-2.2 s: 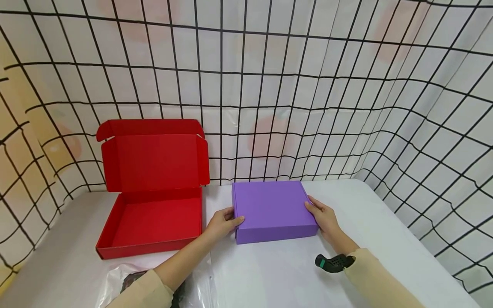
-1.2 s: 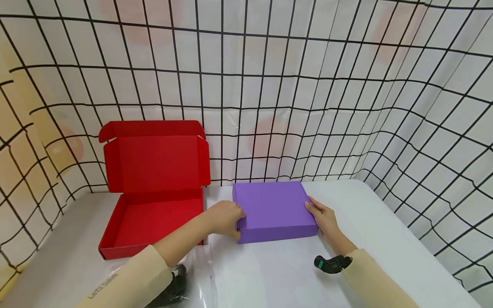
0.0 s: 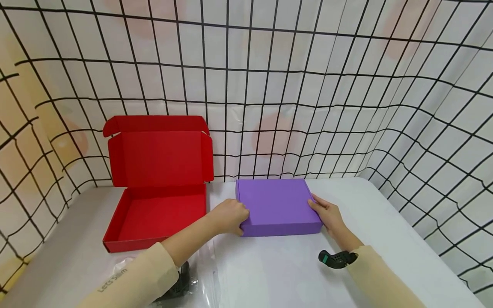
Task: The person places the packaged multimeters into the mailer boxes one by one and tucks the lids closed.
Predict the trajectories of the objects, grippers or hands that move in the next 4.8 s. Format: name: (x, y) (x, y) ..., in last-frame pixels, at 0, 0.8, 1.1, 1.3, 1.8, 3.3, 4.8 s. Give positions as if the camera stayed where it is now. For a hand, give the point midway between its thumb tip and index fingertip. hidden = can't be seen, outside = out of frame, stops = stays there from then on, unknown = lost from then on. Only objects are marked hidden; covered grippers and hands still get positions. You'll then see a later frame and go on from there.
multimeter in clear plastic bag: (177, 283) (177, 283) (177, 283) (177, 283) (177, 283) (177, 283) (156, 286)
left hand: (246, 226) (248, 224) (250, 222) (250, 224) (247, 225) (209, 240) (179, 277)

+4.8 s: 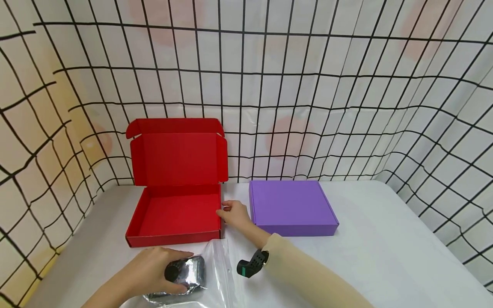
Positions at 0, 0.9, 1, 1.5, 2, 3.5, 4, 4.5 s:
multimeter in clear plastic bag: (181, 277) (181, 278) (181, 277) (181, 277) (172, 266) (176, 202) (178, 208) (180, 211)
left hand: (196, 273) (189, 277) (189, 279) (190, 279) (177, 266) (183, 200) (186, 206) (189, 210)

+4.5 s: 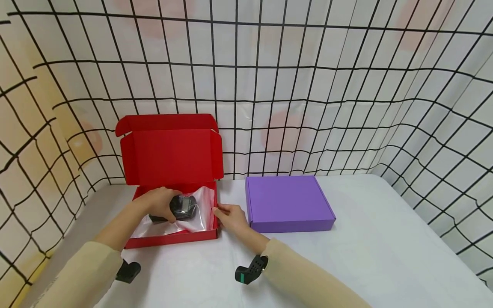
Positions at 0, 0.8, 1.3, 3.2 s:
left hand: (184, 208) (183, 207) (146, 186) unknown
right hand: (218, 207) (219, 207) (218, 206) (224, 161)

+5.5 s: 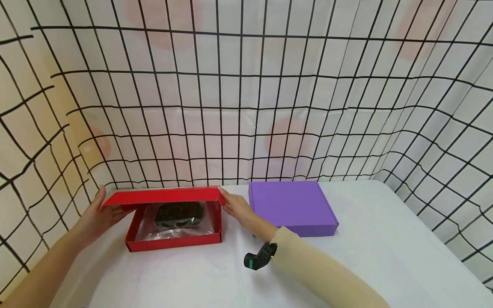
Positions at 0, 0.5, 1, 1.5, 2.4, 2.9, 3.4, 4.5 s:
right hand: (224, 192) (222, 194) (220, 198) (220, 206) (223, 224) (222, 230) stops

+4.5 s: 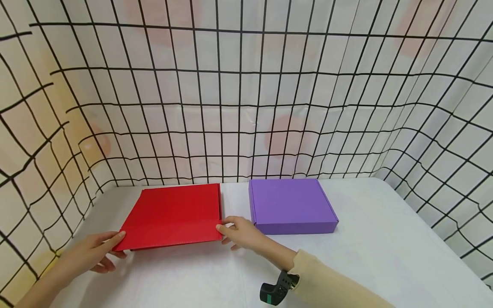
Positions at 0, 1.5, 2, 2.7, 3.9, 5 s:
left hand: (130, 236) (133, 243) (132, 248) (130, 249) (138, 222) (142, 217)
right hand: (221, 228) (224, 236) (224, 235) (224, 233) (218, 210) (220, 211)

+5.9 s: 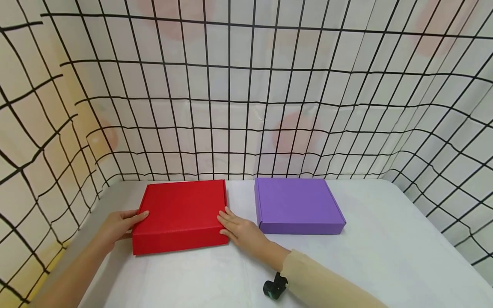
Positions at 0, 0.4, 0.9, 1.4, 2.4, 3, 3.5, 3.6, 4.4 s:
right hand: (222, 225) (223, 226) (223, 227) (223, 227) (224, 227) (221, 206) (223, 200) stops

